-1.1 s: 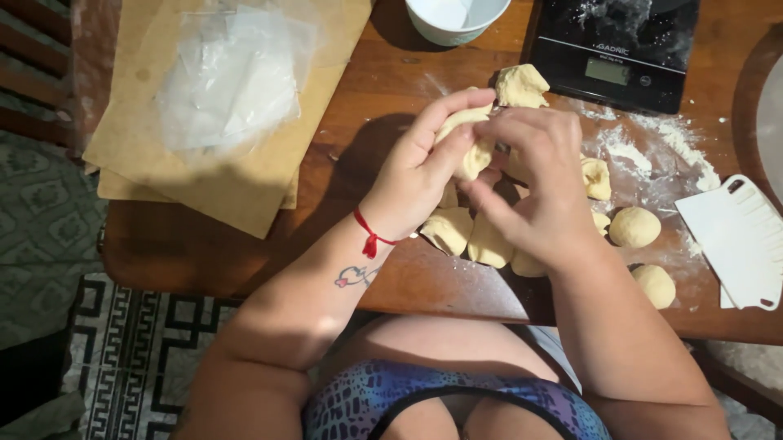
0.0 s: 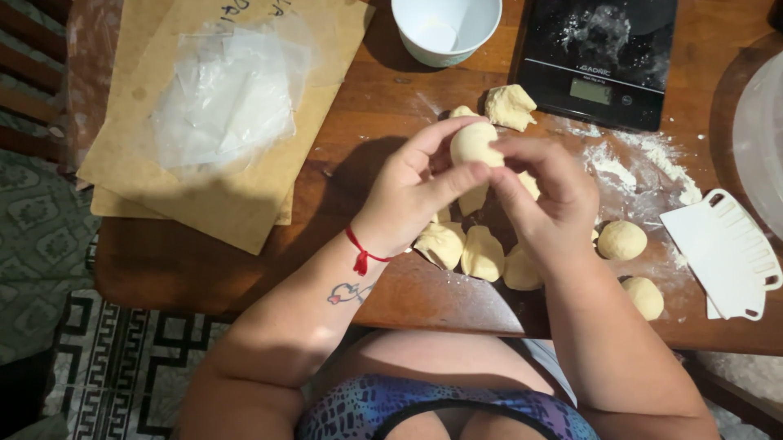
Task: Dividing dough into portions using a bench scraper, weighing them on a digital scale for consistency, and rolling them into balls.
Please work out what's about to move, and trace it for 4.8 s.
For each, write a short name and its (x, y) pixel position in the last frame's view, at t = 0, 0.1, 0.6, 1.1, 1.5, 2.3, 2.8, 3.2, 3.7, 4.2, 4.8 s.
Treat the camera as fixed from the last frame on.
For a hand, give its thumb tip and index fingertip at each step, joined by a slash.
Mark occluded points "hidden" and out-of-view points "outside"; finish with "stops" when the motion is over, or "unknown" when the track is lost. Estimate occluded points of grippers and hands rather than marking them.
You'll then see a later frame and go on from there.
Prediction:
pale dough ball: (476, 147) (470, 154) (463, 161) (462, 165) (454, 178) (443, 170) (461, 189) (459, 201) (479, 166) (484, 165) (699, 302)
left hand: (482, 171)/(480, 123) (483, 171)/(484, 133) (476, 162)/(487, 149) (473, 163)/(486, 154) (451, 142)/(488, 146) (440, 137)/(464, 139) (430, 182)/(491, 140) (476, 184)/(500, 161) (473, 171)/(472, 125) (451, 158)/(470, 124) (502, 193)/(501, 191)
right hand: (488, 169)/(497, 152) (477, 173)/(496, 156) (470, 180)/(482, 154) (467, 186)/(478, 161) (460, 194)/(477, 167) (466, 191)/(493, 141) (471, 203)/(449, 161) (477, 198)/(435, 215) (485, 194)/(491, 136) (507, 189)/(518, 144) (707, 322)/(736, 303)

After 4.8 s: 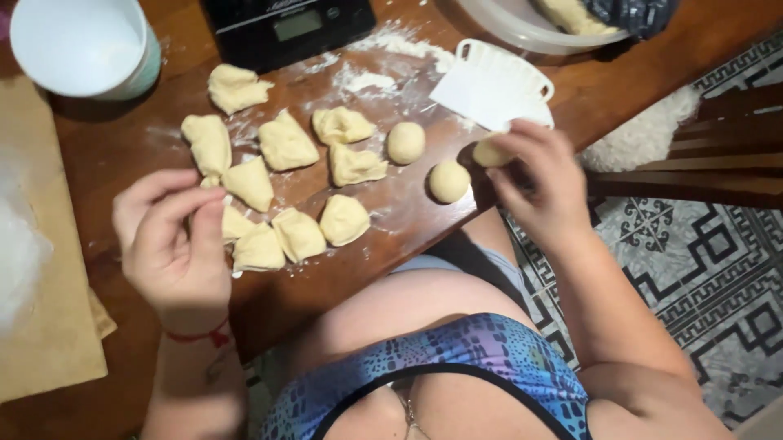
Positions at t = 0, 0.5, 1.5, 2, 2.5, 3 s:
white plastic bench scrapers: (493, 89) (493, 89) (470, 88) outside outside outside
left hand: (216, 197)/(215, 195) (226, 299)/(220, 296) (248, 303)/(243, 300) (235, 305)/(233, 301) (239, 306)/(233, 300) (214, 250)/(186, 235)
right hand: (492, 170)/(496, 143) (499, 112)/(546, 77) (479, 125)/(519, 90) outside outside (460, 83)/(455, 58)

